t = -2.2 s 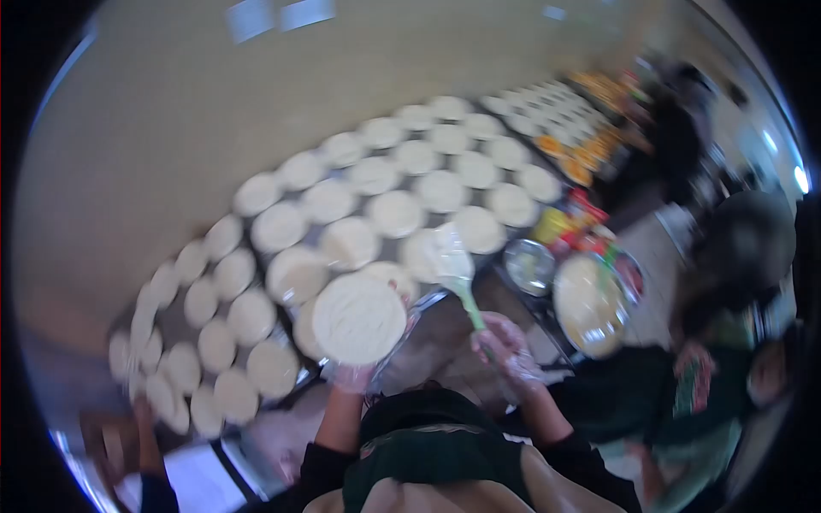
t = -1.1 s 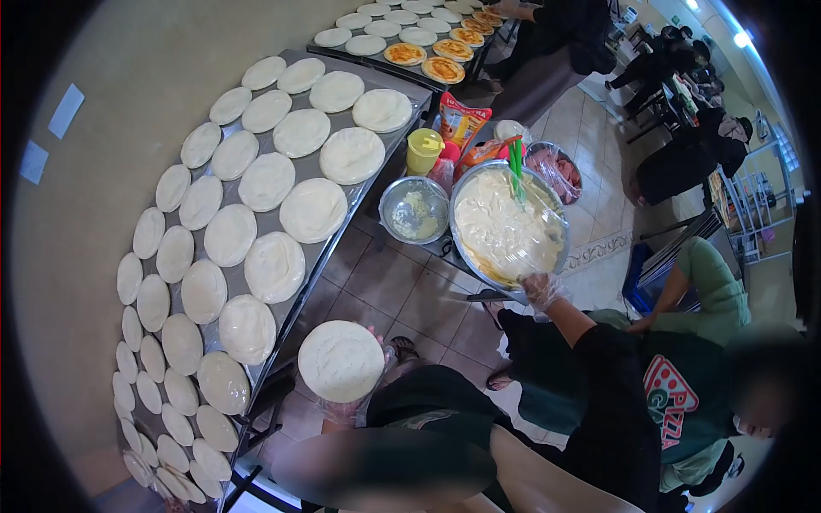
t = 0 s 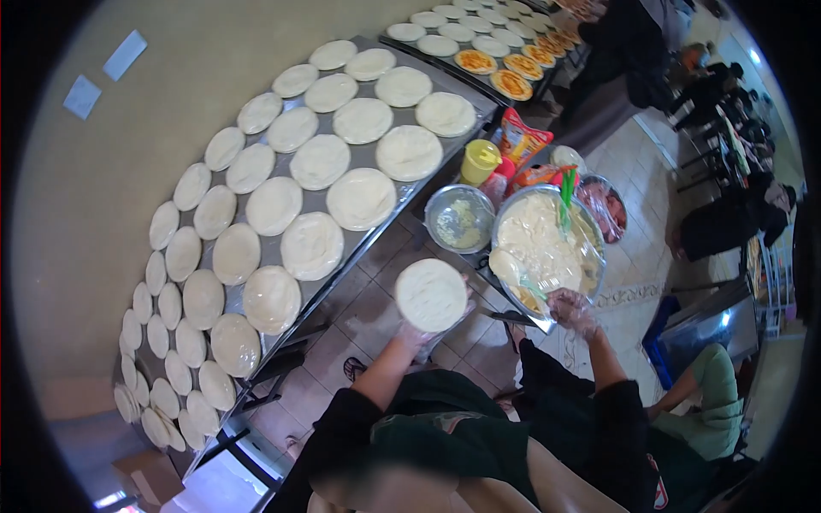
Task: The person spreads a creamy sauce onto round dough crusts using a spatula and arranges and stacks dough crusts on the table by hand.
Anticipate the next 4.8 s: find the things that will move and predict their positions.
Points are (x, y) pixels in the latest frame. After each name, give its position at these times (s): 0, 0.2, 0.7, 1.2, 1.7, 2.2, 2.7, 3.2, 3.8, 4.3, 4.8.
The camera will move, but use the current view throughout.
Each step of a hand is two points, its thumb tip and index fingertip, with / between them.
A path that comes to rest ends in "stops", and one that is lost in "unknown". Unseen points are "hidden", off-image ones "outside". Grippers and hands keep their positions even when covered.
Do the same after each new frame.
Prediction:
light green spatula: (518, 282) (462, 278) (395, 290) (400, 286) (358, 279) (355, 306) (346, 370) (324, 366) (325, 355) (309, 361) (270, 329)
round dough crust: (431, 295) (434, 281) (389, 294) (324, 312) (319, 318) (316, 326) (323, 355) (329, 359) (313, 357) (318, 359) (292, 384)
left hand: (418, 280)/(450, 271) (428, 269)/(456, 257) (361, 277)/(398, 262) (316, 306)/(334, 270) (343, 324)/(321, 289) (290, 321)/(313, 288) (278, 335)/(318, 306) (298, 336)/(326, 312) (280, 340)/(303, 310) (278, 341)/(308, 312) (282, 374)/(285, 344)
right hand: (550, 303)/(548, 301) (508, 316)/(503, 305) (448, 327)/(437, 312) (461, 325)/(437, 310) (416, 319)/(394, 304) (427, 337)/(397, 328) (416, 348)/(377, 351) (400, 349)/(353, 351) (407, 349)/(361, 350) (386, 344)/(344, 341) (350, 334)/(312, 330)

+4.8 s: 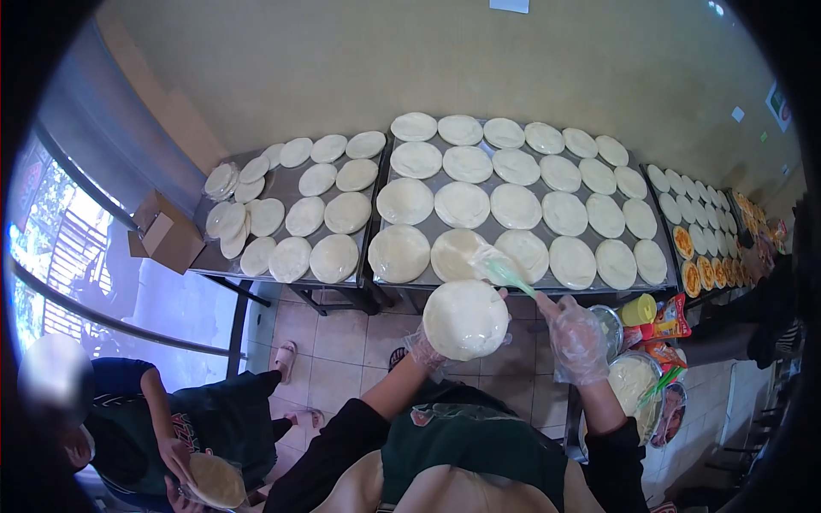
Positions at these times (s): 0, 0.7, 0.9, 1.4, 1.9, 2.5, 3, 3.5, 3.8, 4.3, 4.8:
light green spatula: (508, 274) (504, 298) (471, 352) (459, 330) (463, 338) (434, 329) (460, 309) (450, 307) (456, 281) (414, 286) (391, 219)
round dough crust: (466, 319) (446, 301) (440, 299) (445, 302) (423, 294) (405, 291) (392, 295) (390, 294) (385, 305) (371, 315) (273, 247)
left hand: (470, 307)/(495, 292) (479, 314)/(480, 281) (476, 305)/(475, 278) (476, 310)/(477, 277) (449, 296)/(444, 262) (433, 290)/(420, 257) (426, 294)/(412, 261) (408, 292)/(403, 263) (381, 292)/(393, 266) (356, 315)/(354, 289) (275, 256)/(267, 239)
right hand: (554, 327)/(538, 302) (545, 340)/(540, 323) (526, 382)/(517, 368) (510, 367)/(501, 352) (518, 373)/(500, 352) (506, 366)/(485, 340) (514, 360)/(498, 334) (500, 347)/(489, 327) (500, 326)/(491, 308) (464, 318)/(452, 303) (423, 257)/(417, 241)

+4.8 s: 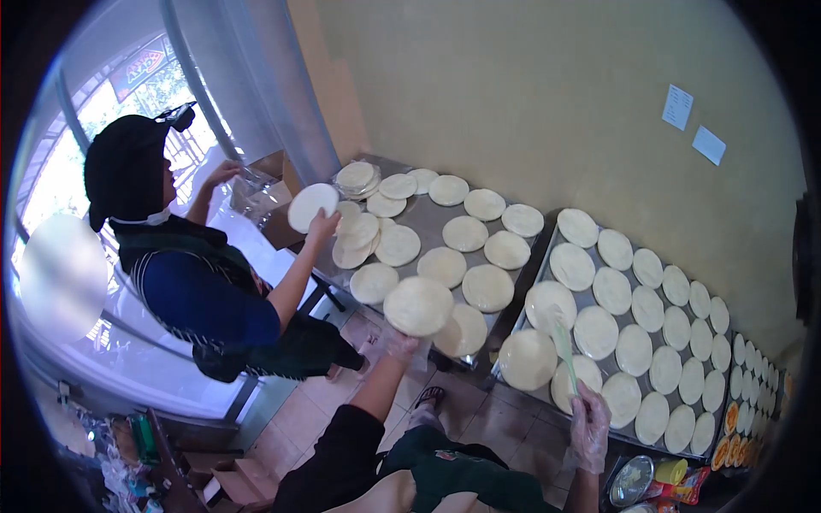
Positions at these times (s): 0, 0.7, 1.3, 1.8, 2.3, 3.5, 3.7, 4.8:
light green spatula: (564, 351) (543, 279) (530, 271) (518, 267) (598, 304) outside stops
round dough crust: (418, 307) (425, 218) stops
round dough crust: (358, 231) (358, 231) (358, 231) (358, 231) (382, 241) (608, 458) (612, 461) (593, 502)
left hand: (416, 316)/(411, 291) (397, 224)/(416, 221) (381, 238)/(389, 249) (395, 251)/(377, 258) (386, 257)/(376, 240) (621, 437)/(630, 456) (625, 442)/(634, 459) (601, 487)/(606, 501)
right hand: (575, 401)/(579, 385) (541, 323)/(551, 313) (528, 312)/(535, 304) (516, 307)/(526, 299) (567, 353)/(579, 345) outside outside outside

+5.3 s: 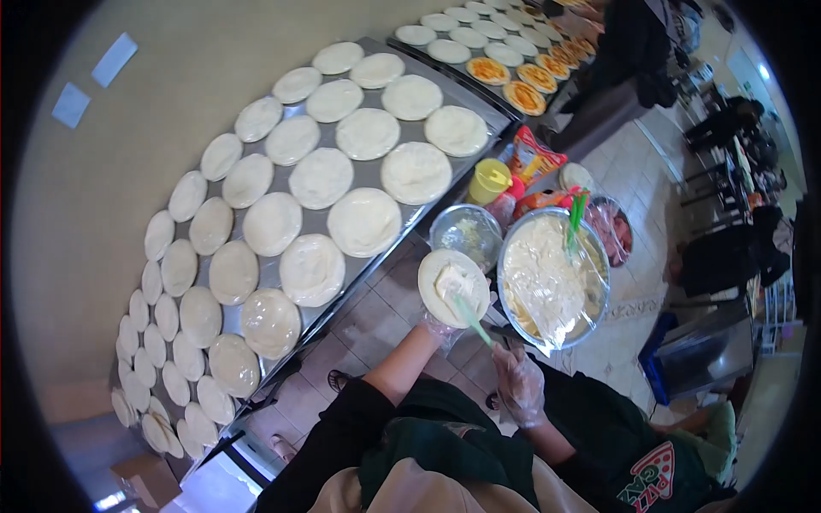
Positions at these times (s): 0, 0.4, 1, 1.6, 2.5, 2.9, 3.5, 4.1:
light green spatula: (466, 308) (419, 305) (308, 385) (231, 423) (217, 422) (213, 405) (223, 386) (224, 457)
round dough crust: (453, 289) (398, 312) (253, 383) (204, 414) (206, 446) (218, 446) (223, 446) (232, 447)
left hand: (438, 270)/(470, 263) (381, 289)/(417, 275) (249, 363)/(260, 325) (219, 413)/(209, 382) (208, 435)/(205, 403) (204, 432)/(212, 407) (206, 425)/(225, 397) (207, 424)/(228, 400)
right hand: (502, 357)/(501, 347) (477, 347)/(467, 334) (383, 407)/(348, 404) (280, 450)/(263, 442) (267, 433)/(235, 429) (258, 410)/(230, 409) (274, 393)/(244, 395) (248, 442)/(224, 443)

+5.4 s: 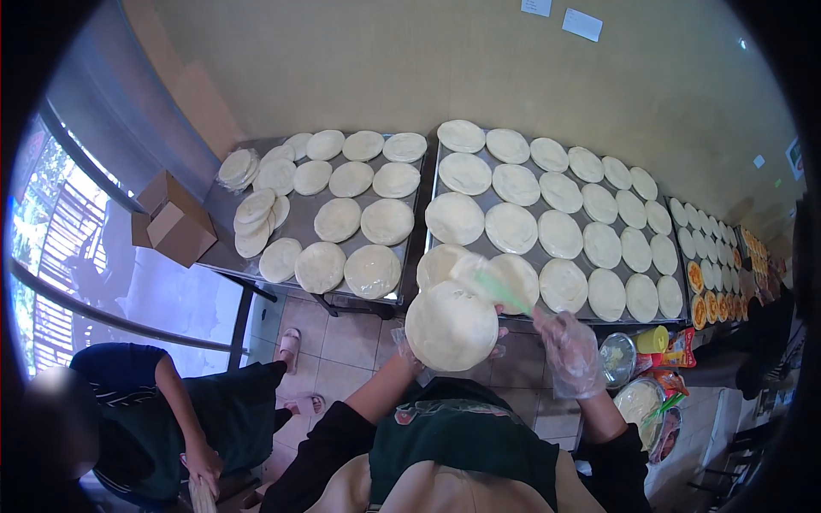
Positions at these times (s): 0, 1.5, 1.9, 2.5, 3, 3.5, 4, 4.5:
light green spatula: (498, 289) (492, 279) (492, 290) (447, 330) (433, 321) (459, 277) (474, 291) (475, 283)
left hand: (443, 286)/(491, 295) (441, 289)/(481, 287) (439, 294)/(479, 292) (427, 286)/(472, 289) unknown
right hand: (549, 338)/(538, 312) (540, 316)/(531, 297) (546, 317)/(534, 298) (536, 325)/(497, 313) (522, 319)/(488, 309) (526, 289)/(504, 277) (529, 306)/(522, 295) (529, 294)/(518, 285)

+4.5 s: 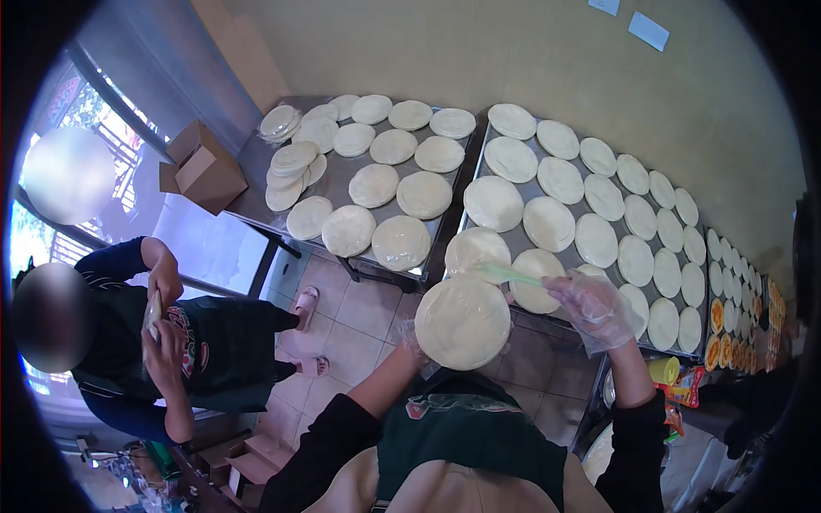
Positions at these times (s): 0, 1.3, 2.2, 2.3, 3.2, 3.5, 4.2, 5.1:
light green spatula: (505, 274) (410, 184) (384, 180) (382, 181) (368, 186) (362, 184) (368, 186) (404, 164)
round dough crust: (462, 322) (309, 168) (326, 179) (331, 178) stops
round dough crust: (309, 218) (309, 218) (309, 218) (309, 218) (309, 218) (309, 218) (309, 218) (283, 210)
left hand: (457, 294)/(504, 300) (301, 155)/(322, 146) (304, 166)/(318, 160) (305, 172)/(317, 165) (273, 184)/(290, 191) (288, 165)/(302, 181) (296, 202)/(287, 208) (260, 216)/(277, 206)
right hand: (557, 297)/(549, 286) (435, 216)/(433, 204) (404, 204)/(401, 193) (403, 203)/(400, 192) (391, 205)/(388, 194) (383, 203)/(379, 191) (388, 209)/(385, 197) (408, 199)/(409, 197)

